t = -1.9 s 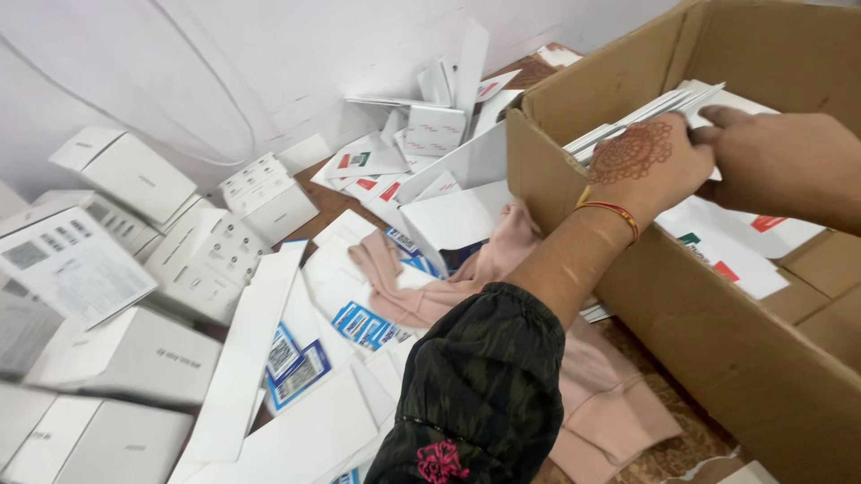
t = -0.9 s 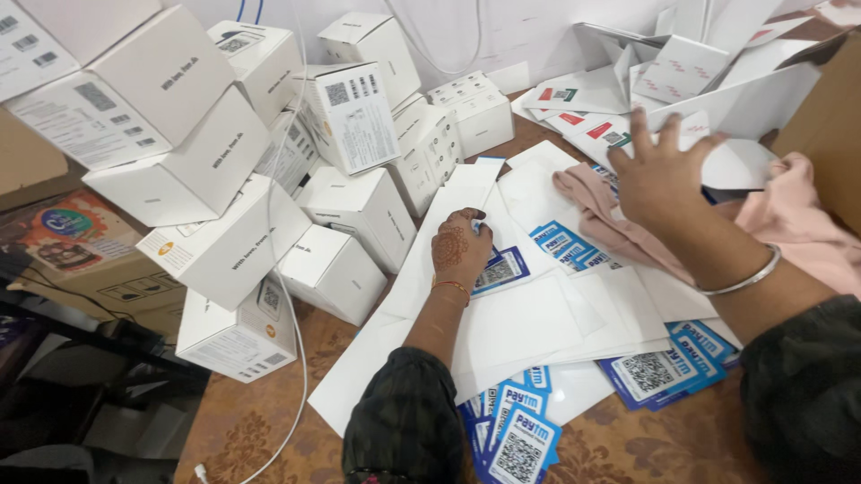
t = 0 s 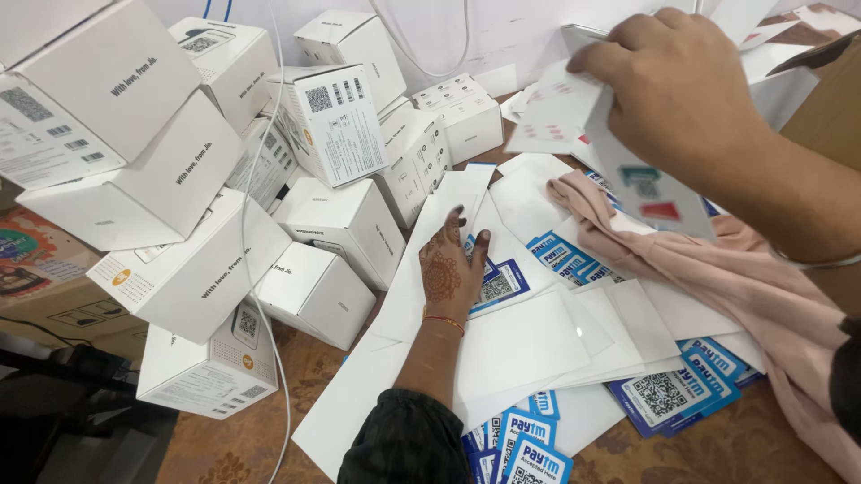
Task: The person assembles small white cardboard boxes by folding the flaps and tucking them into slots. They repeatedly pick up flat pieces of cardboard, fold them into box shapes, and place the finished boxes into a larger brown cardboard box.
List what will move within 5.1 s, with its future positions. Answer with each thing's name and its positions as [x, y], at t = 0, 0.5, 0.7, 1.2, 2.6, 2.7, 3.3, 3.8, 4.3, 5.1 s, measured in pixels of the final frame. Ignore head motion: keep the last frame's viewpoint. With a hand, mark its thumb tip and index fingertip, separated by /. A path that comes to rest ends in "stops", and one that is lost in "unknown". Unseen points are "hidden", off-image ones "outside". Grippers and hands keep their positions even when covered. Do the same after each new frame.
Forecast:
pink cloth: [747, 296] [747, 296] [747, 296] [726, 219] [749, 242] [761, 239] [761, 240] [740, 238] [780, 228] [773, 228]
white folded QR code stand: [626, 155] [512, 303] [526, 288] [530, 291] [515, 260] [517, 258] [499, 227] [567, 212] [548, 213] [533, 187]
left hand: [485, 236]/[458, 209] [476, 233]/[454, 221] [475, 229]/[463, 228] [472, 231]/[468, 209] [460, 238]/[456, 228] [456, 238]/[453, 228] [446, 235]/[442, 217] [526, 237]/[504, 206] [525, 218]/[527, 210] [556, 267]/[561, 229]
right hand: [620, 88]/[576, 70] [509, 233]/[515, 212] [550, 219]/[561, 173] [510, 264]/[485, 250] [547, 338]/[499, 315] [565, 345]/[517, 319] [507, 288]/[497, 227] [506, 269]/[513, 246] [538, 214]/[532, 200] [514, 283]/[472, 254]

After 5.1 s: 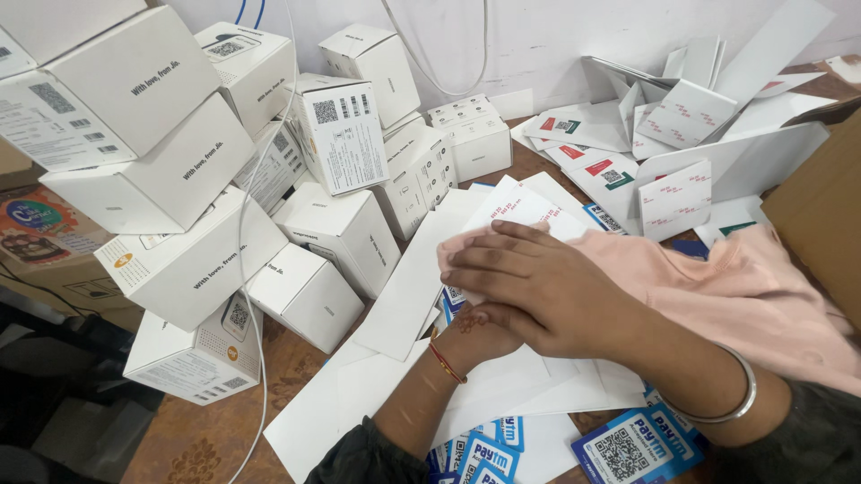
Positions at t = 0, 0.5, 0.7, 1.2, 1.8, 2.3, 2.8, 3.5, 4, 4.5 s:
pink cloth: [720, 296] [740, 293] [741, 301] [705, 304] [713, 303] [634, 302] stops
white folded QR code stand: [518, 222] [489, 232] [484, 259] [480, 240] [447, 245] [417, 239] [457, 215] outside outside outside
left hand: [539, 299]/[548, 262] [496, 267]/[503, 235] [442, 253]/[474, 212] [401, 242]/[460, 200] [378, 239]/[429, 183] [309, 233]/[349, 175] [441, 225]/[431, 200] outside outside outside
right hand: [488, 313]/[450, 279] [585, 160]/[558, 140] [518, 216]/[518, 170] [459, 320]/[431, 265] [478, 286]/[466, 230] [513, 289]/[496, 209] [531, 248]/[530, 214] outside outside outside

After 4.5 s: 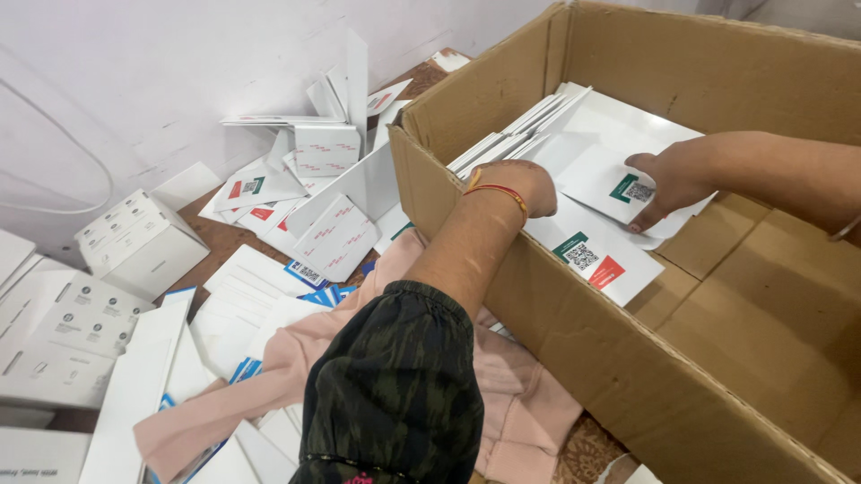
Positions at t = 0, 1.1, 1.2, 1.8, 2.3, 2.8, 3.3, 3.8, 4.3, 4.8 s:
white folded QR code stand: [343, 212] [343, 212] [340, 203] [329, 207] [184, 289] [58, 416] [53, 418] [137, 384] [153, 374] [138, 366]
white folded QR code stand: hidden hidden hidden [289, 223] [87, 349] outside outside [81, 421] [134, 342] [133, 334]
left hand: [539, 199]/[529, 192] [207, 366]/[208, 356] [218, 365]/[221, 355] [218, 370]/[224, 360] [205, 365]/[206, 352] [138, 393]/[182, 340] [156, 393]/[180, 343] [190, 366]/[219, 350] [189, 363]/[213, 349] [163, 376]/[178, 350]
right hand: [635, 234]/[632, 165] [308, 238]/[321, 185] [326, 224]/[349, 175] [334, 233]/[356, 160] [241, 241]/[253, 213] [194, 384]/[205, 344] [205, 384]/[207, 338] [231, 375]/[230, 349] [250, 276]/[261, 253] [271, 349]/[248, 323]

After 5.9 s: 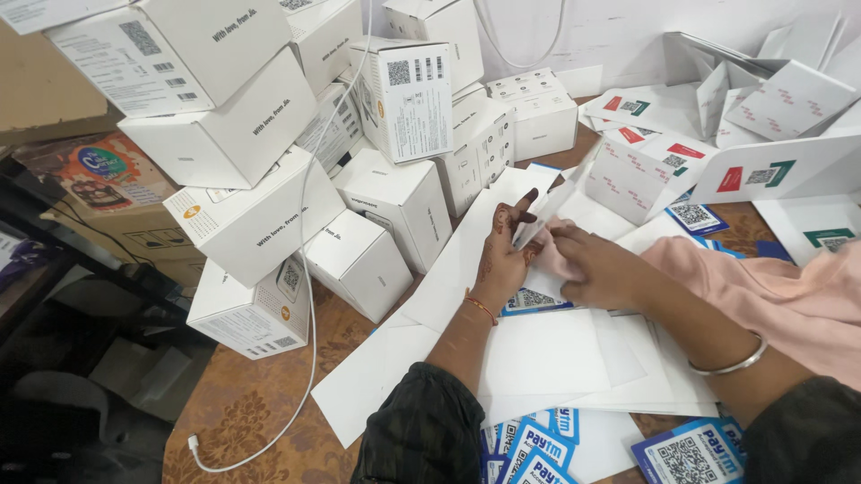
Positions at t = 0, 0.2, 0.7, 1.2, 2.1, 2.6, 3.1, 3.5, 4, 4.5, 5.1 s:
pink cloth: [747, 289] [746, 294] [746, 299] [778, 288] [793, 300] [800, 300] [761, 294] [733, 282] [759, 285] [779, 281] [783, 298]
white folded QR code stand: [545, 208] [544, 189] [537, 194] [509, 196] [566, 197] [594, 231] [557, 232] [577, 227] [555, 218] [544, 235] [519, 238]
left hand: [538, 240]/[531, 201] [522, 232]/[518, 203] [518, 224]/[536, 225] [496, 210]/[511, 230] [554, 231]/[496, 182] [576, 279]/[525, 196] [555, 245]/[505, 194] [547, 225]/[502, 187] [540, 229]/[490, 195] [499, 197]/[483, 183] [410, 195]/[502, 139]
right hand: [565, 283]/[552, 242] [547, 287]/[558, 256] [537, 283]/[537, 241] [551, 276]/[541, 270] [570, 239]/[569, 201] [562, 245]/[547, 230] [582, 258]/[588, 220] [516, 323]/[517, 269] [539, 268]/[540, 217] [607, 252]/[598, 221] [565, 245]/[579, 272]

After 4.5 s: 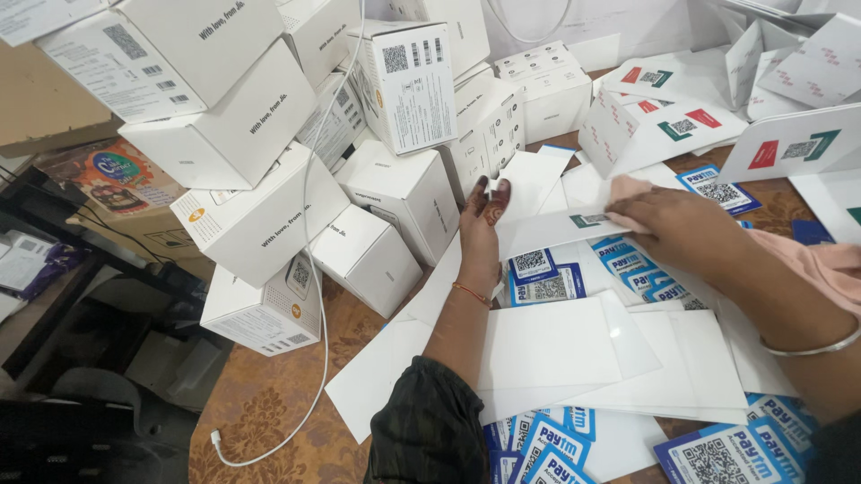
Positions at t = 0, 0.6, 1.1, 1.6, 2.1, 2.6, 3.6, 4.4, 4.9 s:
pink cloth: [807, 269] [805, 287] [795, 282] [836, 291] [859, 297] outside outside stops
white folded QR code stand: [552, 226] [521, 232] [572, 229] [602, 239] [572, 218] [597, 227] [547, 199] outside outside
left hand: [503, 188]/[487, 173] [404, 192]/[500, 129] [466, 197]/[527, 130] [652, 272]/[655, 244] [623, 275]/[633, 238] [644, 294]/[658, 251] [452, 193]/[442, 165] outside outside
right hand: [618, 242]/[608, 209] [571, 237]/[587, 264] [710, 178]/[653, 135] [653, 200]/[618, 151] [634, 269]/[588, 199] [670, 231]/[617, 167] [684, 293]/[648, 242] outside outside

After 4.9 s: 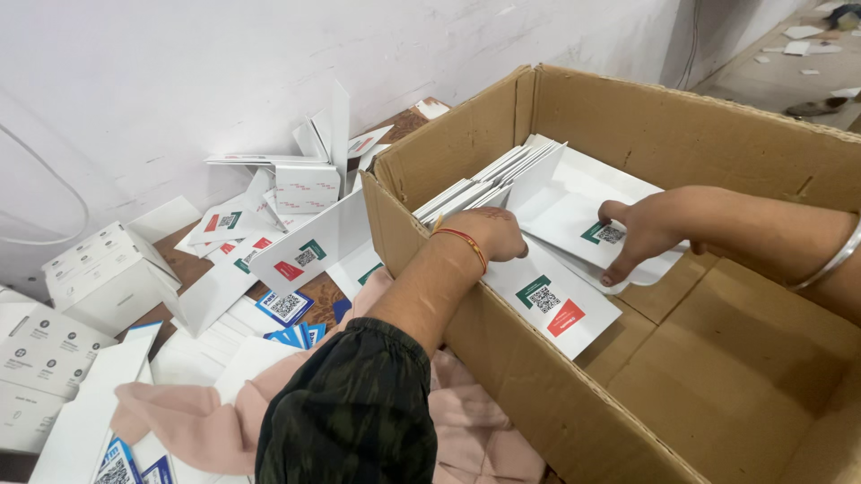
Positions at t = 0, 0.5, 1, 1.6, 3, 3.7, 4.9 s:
pink cloth: [451, 403] [451, 403] [451, 403] [411, 331] [321, 353] [387, 340] [422, 312]
white folded QR code stand: [222, 280] [222, 280] [222, 280] [222, 280] [140, 423] [200, 405] [186, 409]
left hand: [523, 252]/[502, 238] [525, 202]/[519, 188] [258, 351]/[258, 322] [160, 419]/[144, 390] [120, 410]/[128, 405] [175, 391]/[168, 362] [147, 392]/[141, 357]
right hand: [611, 286]/[603, 219] [581, 257]/[581, 205] [411, 306]/[399, 251] [215, 422]/[204, 404] [162, 307]/[155, 261] [178, 458]/[166, 423] [286, 333]/[288, 319]

